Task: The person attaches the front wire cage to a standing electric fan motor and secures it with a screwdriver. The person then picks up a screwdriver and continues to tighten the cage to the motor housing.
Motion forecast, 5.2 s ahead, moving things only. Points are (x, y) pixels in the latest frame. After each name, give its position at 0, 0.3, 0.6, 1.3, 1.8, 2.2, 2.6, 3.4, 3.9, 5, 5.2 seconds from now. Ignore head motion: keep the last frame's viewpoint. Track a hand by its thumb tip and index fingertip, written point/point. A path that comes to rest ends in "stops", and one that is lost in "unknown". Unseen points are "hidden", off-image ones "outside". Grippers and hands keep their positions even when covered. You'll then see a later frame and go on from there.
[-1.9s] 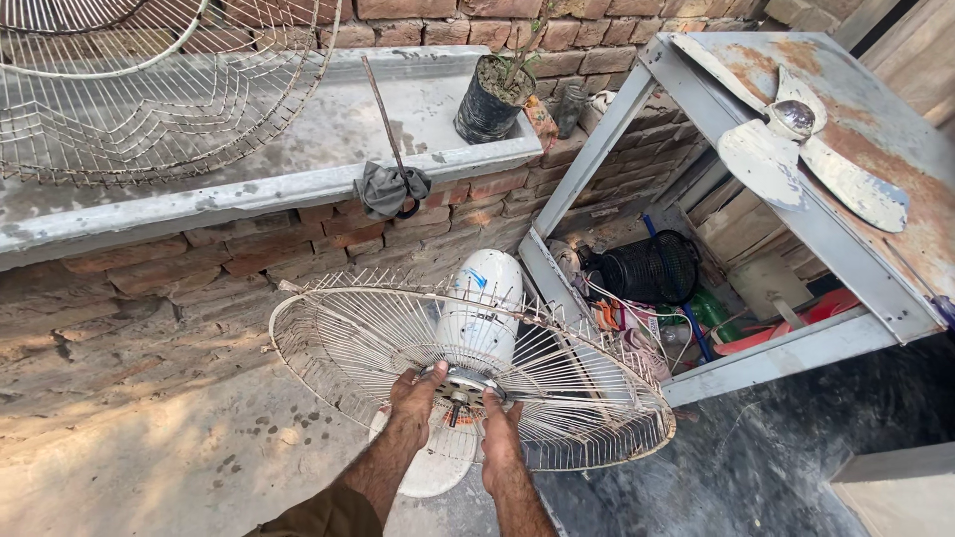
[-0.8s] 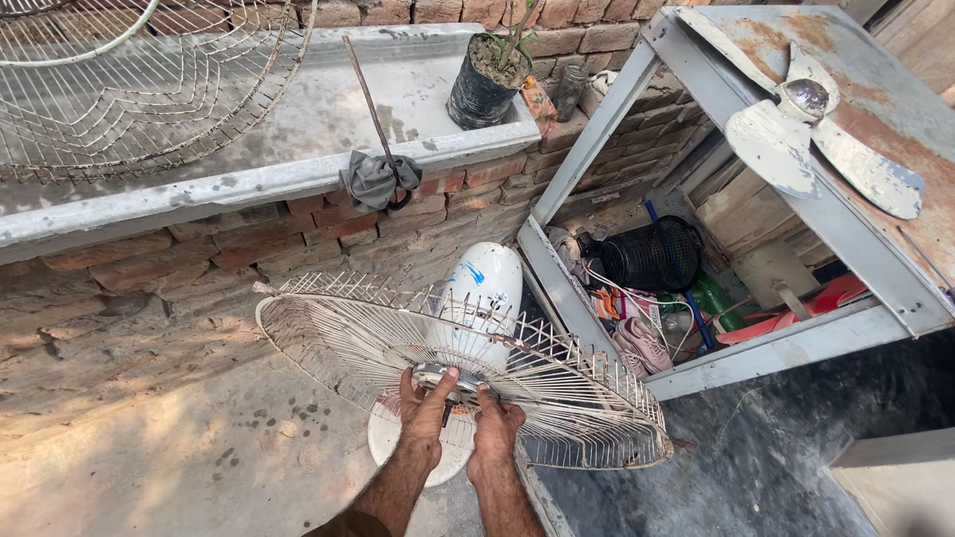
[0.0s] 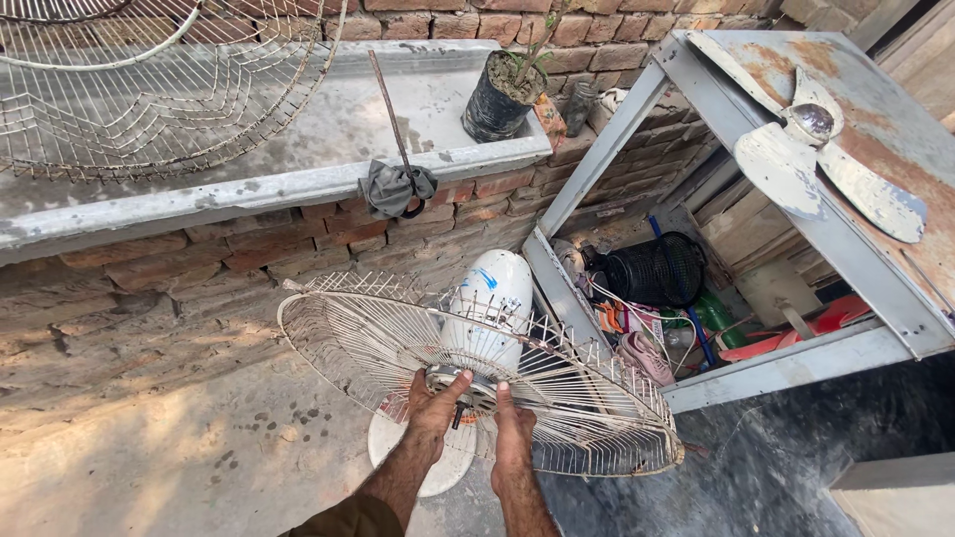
wire fan cage: (477, 374) (478, 375) (475, 378) (465, 384) (444, 393) (465, 394) (498, 401) (476, 384) (480, 382) (414, 375) (413, 375)
white pedestal fan with motor housing: (489, 310) (489, 310) (489, 310) (489, 310) (489, 310) (491, 298) (503, 297) (521, 307) (520, 306) (471, 312) (466, 307)
left hand: (472, 375)/(424, 369) (471, 375)/(420, 372) (467, 375)/(419, 371) (471, 404)/(428, 374) (505, 369)/(480, 335) (521, 357)/(482, 316) (542, 333)/(462, 306) (481, 304)/(415, 259) (478, 296)/(416, 253) (438, 388)/(405, 388) (438, 379)/(404, 386)
right hand: (503, 387)/(513, 410) (507, 384)/(512, 405) (503, 386)/(501, 411) (535, 424)/(537, 404) (560, 416)/(560, 398) (599, 391)/(599, 370) (611, 379)/(595, 345) (539, 396)/(541, 342) (580, 361)/(540, 344) (500, 328)/(486, 269) (502, 335)/(479, 278)

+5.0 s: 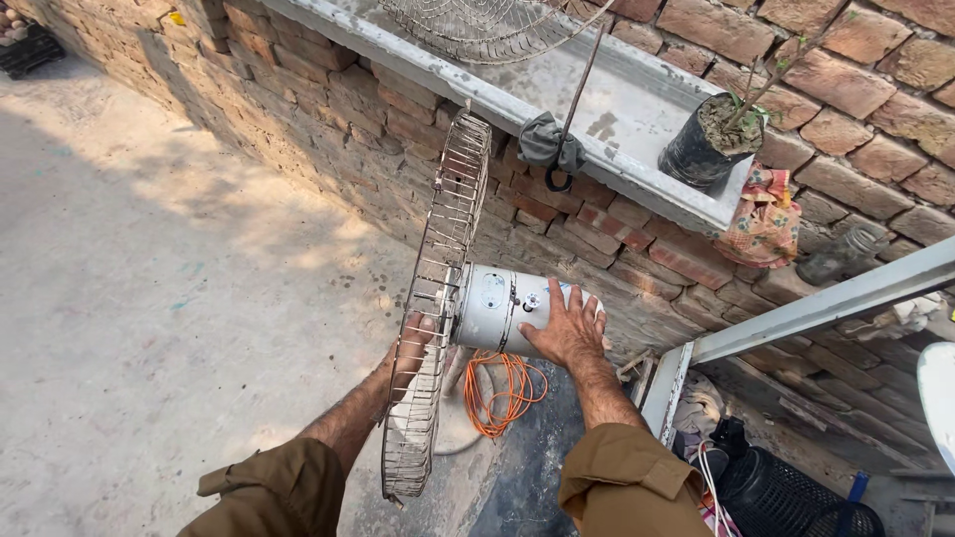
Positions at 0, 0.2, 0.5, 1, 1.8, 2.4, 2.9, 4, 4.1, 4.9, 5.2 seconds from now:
wire fan cage: (437, 306) (434, 305) (437, 306) (435, 311) (437, 303) (439, 283) (443, 284) (436, 288) stops
white pedestal fan with motor housing: (525, 313) (526, 307) (533, 306) (531, 309) (529, 312) (527, 315) (521, 316) (512, 342) stops
left hand: (433, 318)/(425, 309) (437, 311)/(425, 306) (449, 297)/(460, 301) (455, 294)/(458, 301) (446, 291)/(423, 257) (428, 253)/(412, 224) (436, 250)/(428, 224) (588, 405)/(599, 330) (627, 426)/(640, 352) outside outside
right hand: (520, 329)/(556, 279) (520, 339)/(548, 286) (515, 347)/(547, 285) (510, 350)/(547, 290) (508, 343)/(540, 293) (503, 347)/(545, 308) (457, 341)/(497, 302) (574, 402)/(631, 368) (614, 419)/(668, 388) outside outside

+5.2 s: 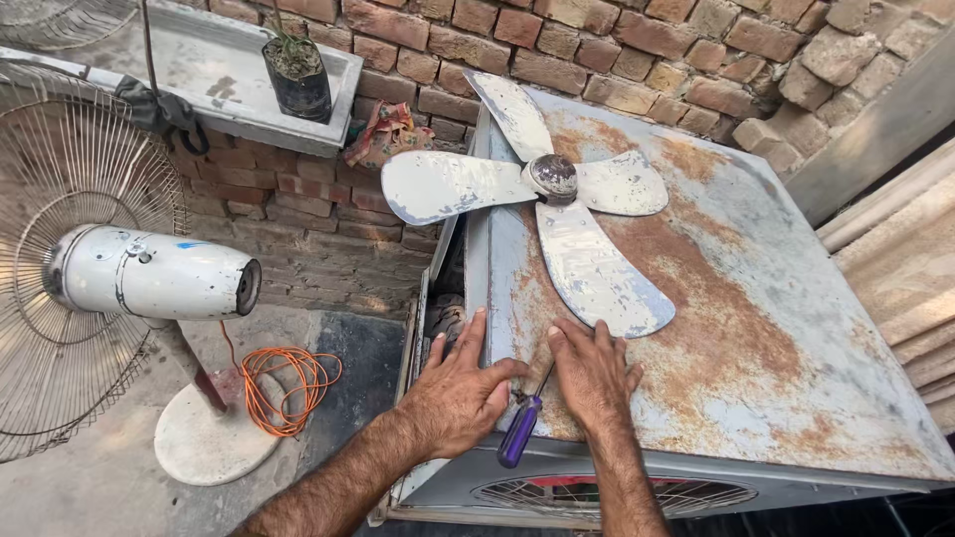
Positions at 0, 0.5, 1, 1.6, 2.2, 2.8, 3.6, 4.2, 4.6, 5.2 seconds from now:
purple-handled screwdriver: (533, 403) (533, 403) (533, 403) (533, 403) (523, 395) (529, 396) (549, 393) (402, 360) (169, 315) (29, 273)
small metal screw: (518, 395) hidden hidden hidden hidden hidden hidden (323, 318) (235, 302) hidden
left hand: (511, 387)/(527, 368) (521, 403)/(524, 390) (516, 404)/(520, 394) (520, 412)/(526, 396) (518, 404)/(529, 378) (524, 405)/(533, 392) (475, 346)/(490, 348) (339, 316)/(353, 310) (243, 302)/(255, 298) (130, 291)/(152, 291)
right hand: (557, 334)/(563, 322) (559, 336)/(567, 324) (553, 339)/(561, 328) (573, 378)/(578, 385) (540, 409)/(545, 384) (548, 400)/(556, 379) (554, 403)/(585, 383) (434, 374)/(461, 354) (226, 327)/(227, 307) (94, 300)/(103, 291)

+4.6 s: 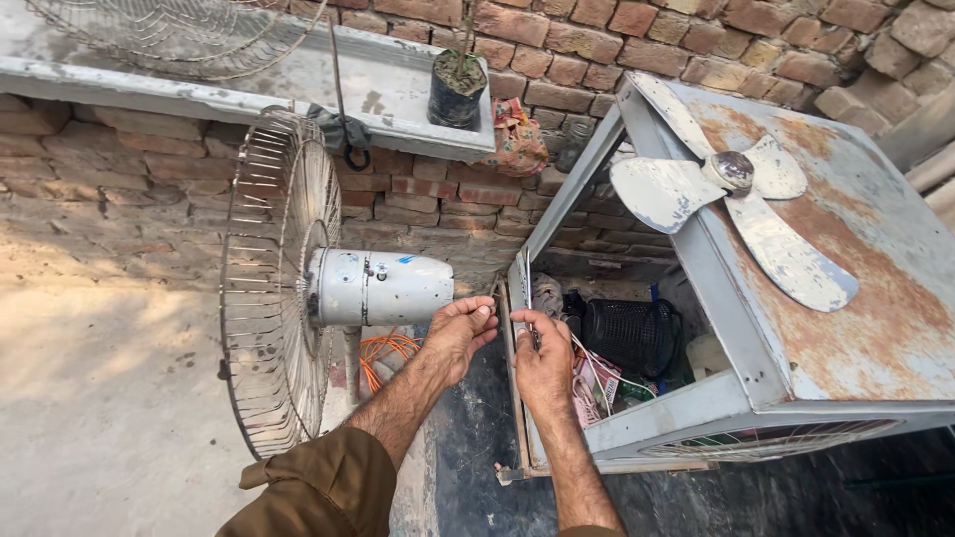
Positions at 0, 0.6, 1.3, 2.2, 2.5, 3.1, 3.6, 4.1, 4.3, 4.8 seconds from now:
purple-handled screwdriver: (533, 328) (392, 301) (366, 293) (237, 187) (263, 186) (252, 189) stops
left hand: (487, 307)/(491, 303) (393, 305)/(404, 303) (371, 303)/(385, 299) (252, 235)/(263, 188) (275, 232)/(285, 192) (270, 238)/(280, 197) stops
right hand: (524, 332)/(520, 315) (396, 317)/(399, 308) (387, 300)/(381, 301) (341, 319)/(343, 312) (333, 313)/(335, 308) (331, 305)/(330, 296) stops

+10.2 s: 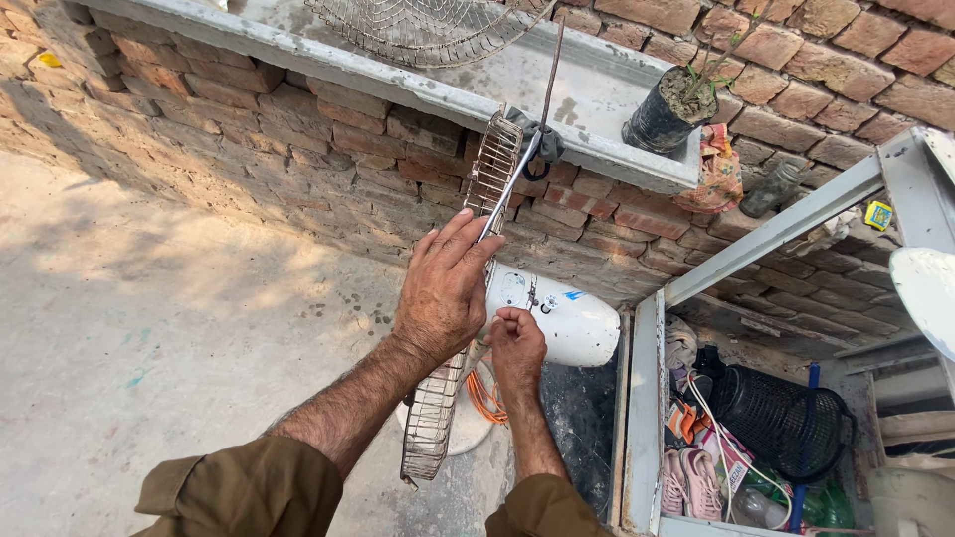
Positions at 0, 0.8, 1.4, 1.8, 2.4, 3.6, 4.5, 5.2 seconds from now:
wire fan cage: (460, 298) (464, 325) (457, 318) (461, 310) (470, 310) stops
purple-handled screwdriver: (485, 233) (523, 267) (532, 333) (516, 363) (509, 367) (491, 365) (486, 353) hidden
left hand: (473, 272)/(496, 239) (499, 293)/(528, 276) (475, 274)/(493, 235) (480, 277)/(486, 235) (480, 281)/(488, 242) stops
right hand: (496, 320)/(498, 314) (508, 348)/(512, 321) (545, 378)/(554, 353) (518, 388)/(531, 368) (507, 386)/(521, 369) (483, 386)/(503, 367) (480, 388)/(493, 357) (483, 382)/(500, 350)

